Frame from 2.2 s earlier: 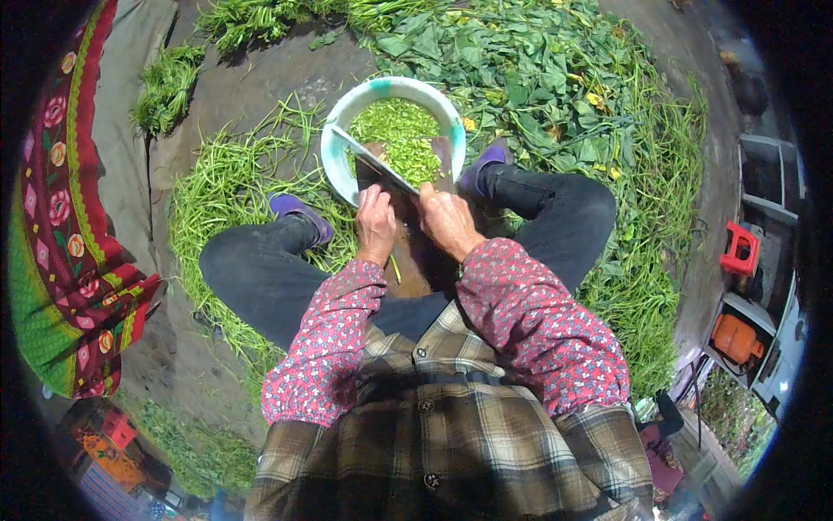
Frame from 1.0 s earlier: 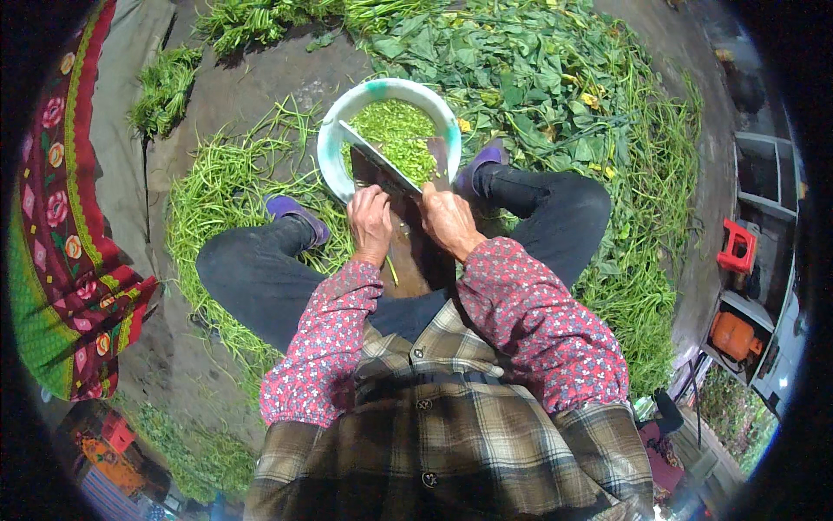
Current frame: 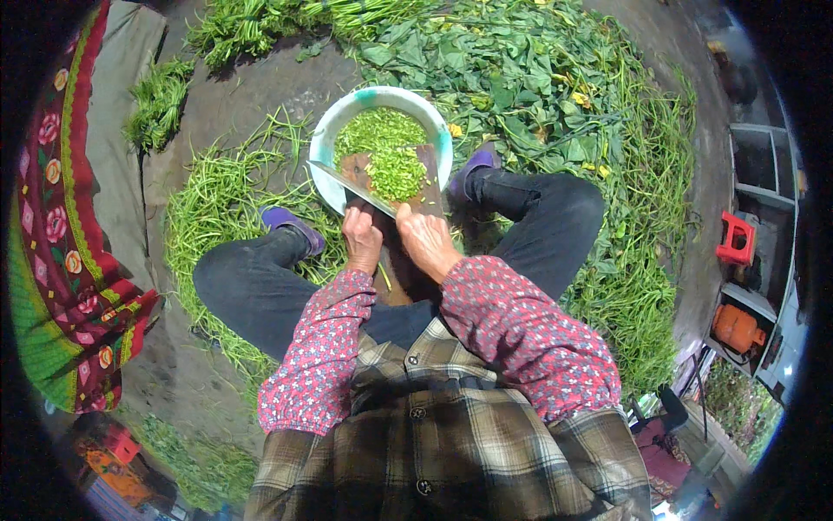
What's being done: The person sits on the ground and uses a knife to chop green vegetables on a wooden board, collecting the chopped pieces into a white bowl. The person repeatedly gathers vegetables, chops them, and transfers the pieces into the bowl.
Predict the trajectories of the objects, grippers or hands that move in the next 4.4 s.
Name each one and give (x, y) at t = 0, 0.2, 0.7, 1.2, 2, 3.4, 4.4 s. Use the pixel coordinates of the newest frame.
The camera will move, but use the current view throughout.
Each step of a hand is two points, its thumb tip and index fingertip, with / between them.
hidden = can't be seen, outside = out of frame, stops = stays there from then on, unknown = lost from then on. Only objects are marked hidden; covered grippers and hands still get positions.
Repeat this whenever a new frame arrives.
metal cleaver with green handle: (355, 189) (366, 171) (363, 185) (353, 185) (369, 196) (365, 174) (362, 175)
left hand: (376, 213)/(375, 202) (379, 218)/(380, 209) (373, 215)/(373, 207) (372, 220)/(371, 219) (369, 214)/(373, 204) stops
right hand: (407, 224)/(410, 224) (414, 213)/(417, 208) (413, 221)/(416, 214) (408, 222)/(409, 216) (424, 231)/(427, 226) (412, 214)/(418, 208) (413, 220)/(417, 213)

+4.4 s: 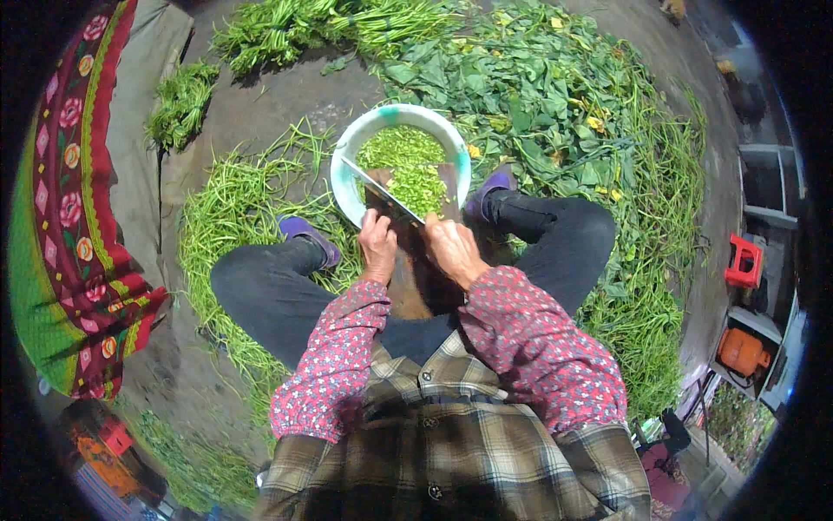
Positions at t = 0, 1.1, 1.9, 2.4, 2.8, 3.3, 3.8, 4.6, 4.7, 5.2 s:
metal cleaver with green handle: (383, 190) (392, 212) (387, 187) (384, 209) (386, 222) (393, 184) (378, 195) (380, 215) (371, 208) (364, 206)
left hand: (386, 229)/(387, 221) (385, 233)/(387, 230) (395, 230)/(394, 225) (374, 242)/(376, 237) (378, 244)/(379, 245) (391, 234)/(390, 228) (389, 235)/(390, 232) (379, 237)/(385, 225) (375, 240)/(379, 230) (370, 237)/(373, 232)
right hand: (431, 236)/(435, 230) (442, 250)/(445, 243) (423, 227)/(433, 226) (437, 247)/(439, 243) (425, 245)/(428, 243) (427, 228)/(438, 228) (422, 234)/(426, 230) (432, 244)/(433, 240) (420, 240)/(422, 237) (408, 238)/(409, 231)

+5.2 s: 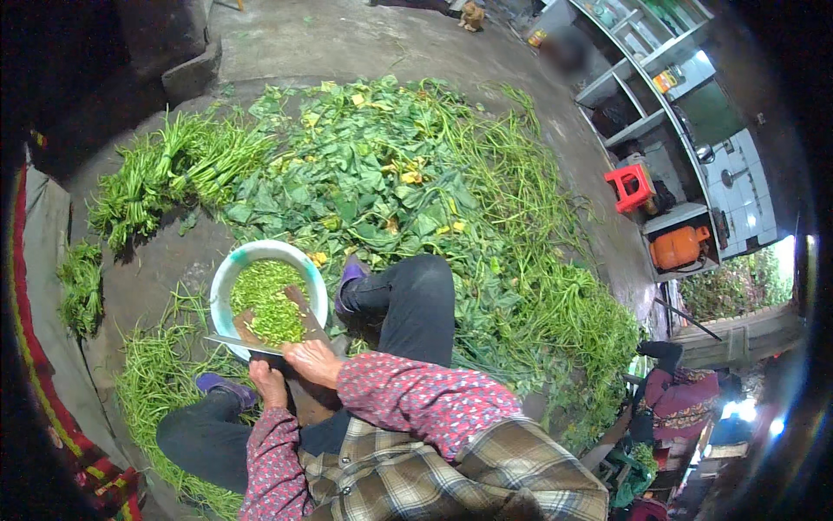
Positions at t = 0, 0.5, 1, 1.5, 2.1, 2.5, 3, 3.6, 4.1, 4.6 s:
metal cleaver with green handle: (247, 346) (247, 345) (257, 349) (251, 332) (251, 322) (263, 345) (259, 347) (258, 345) (286, 362) (287, 326)
left hand: (268, 369)/(268, 364) (273, 368)/(270, 365) (279, 364)/(273, 349) (281, 362)/(278, 360) (264, 357)/(259, 351) (279, 369)/(277, 369) (278, 370)/(277, 370) (271, 369)/(271, 367) (210, 374)/(205, 370) (231, 361)/(228, 356)
right hand: (293, 358)/(292, 353) (291, 355)/(289, 346) (296, 357)/(297, 353) (299, 349)/(300, 345) (294, 347)/(301, 342) (313, 360)/(310, 353) (308, 361)/(308, 356) (309, 365)/(307, 358) (336, 346)/(332, 341) (325, 295)/(324, 292)

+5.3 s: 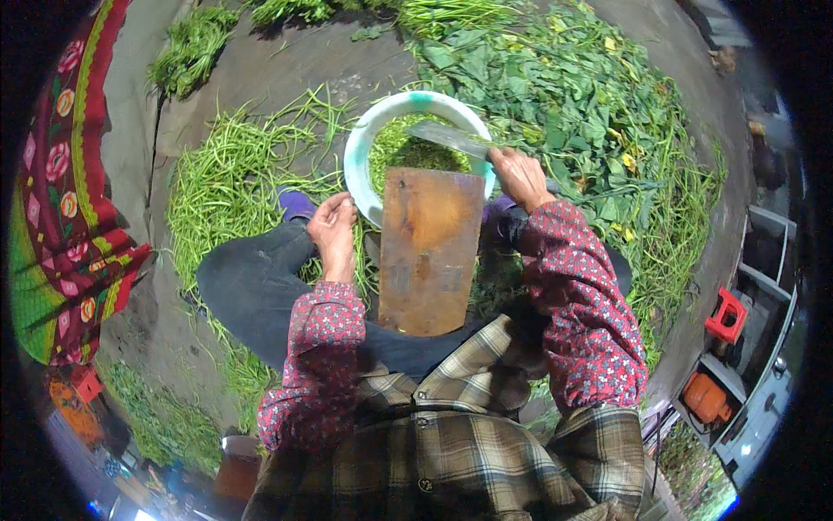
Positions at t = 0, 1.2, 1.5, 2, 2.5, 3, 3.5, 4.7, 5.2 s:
bunch of long green stems: hidden hidden hidden hidden hidden hidden hidden (218, 287) (206, 260)
left hand: (347, 201)/(346, 194) (364, 280)/(368, 247) (369, 250)/(361, 209) (360, 267)/(364, 237) (332, 288)/(332, 277) (259, 315)/(249, 310) (251, 340)/(240, 341) (232, 309)/(225, 311) (224, 278)/(205, 275)
right hand: (500, 165)/(497, 159) (451, 205)/(453, 180) (426, 216)/(429, 190) (425, 223)/(427, 195) (421, 224)/(423, 195) (406, 207)/(412, 183) (404, 205)/(410, 183) (418, 200)/(422, 177) (427, 211)/(429, 185)

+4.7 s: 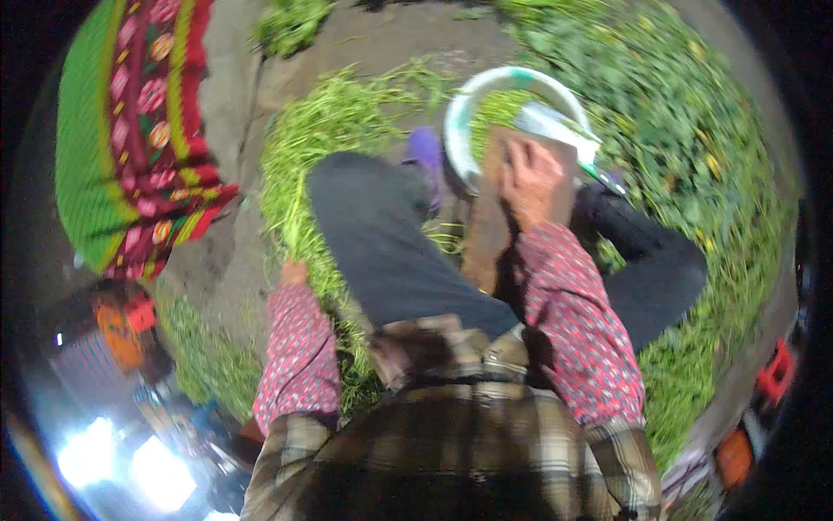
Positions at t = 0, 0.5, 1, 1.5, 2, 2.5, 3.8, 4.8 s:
bunch of long green stems: (295, 237) (287, 210) (294, 216) (205, 224) (176, 199) (388, 175) (472, 200) (491, 193)
left hand: (306, 259)/(298, 261) (303, 229)/(284, 224) (307, 228)/(284, 224) (214, 226)/(219, 229) (182, 195)/(187, 195) (401, 175)/(408, 171) (487, 203)/(495, 195) (502, 223)/(500, 199)
right hand: (510, 165)/(515, 143) (517, 176)/(521, 150) (518, 175)/(520, 151) (527, 173)/(525, 145) (522, 181)/(522, 154) (455, 199)/(459, 161) (696, 189)/(689, 191) (471, 205)/(482, 182)

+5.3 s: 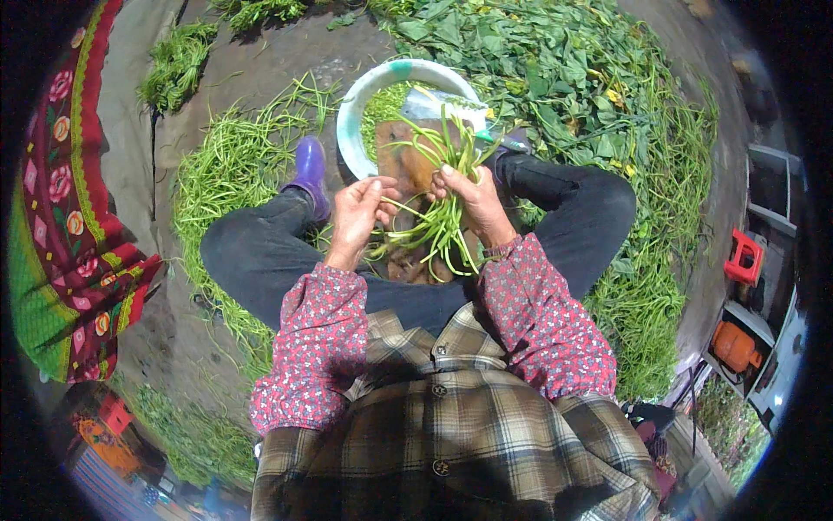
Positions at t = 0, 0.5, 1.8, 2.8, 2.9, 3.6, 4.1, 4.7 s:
bunch of long green stems: (452, 195) (382, 194) (337, 200) (380, 200) (380, 202) (384, 197) (413, 200) (406, 210)
left hand: (388, 185)/(398, 182) (397, 194)/(412, 182) (275, 169)/(294, 174) (380, 180)/(389, 164) (379, 179)/(388, 162) (368, 186)/(393, 168) (430, 226)/(425, 214) (429, 233)/(430, 195)
right hand: (443, 168)/(441, 172) (391, 214)/(387, 183) (475, 247)/(484, 270) (418, 241)/(433, 241) (419, 242)/(433, 242) (447, 209)/(455, 213) (459, 150)/(440, 170) (419, 194)/(415, 199)

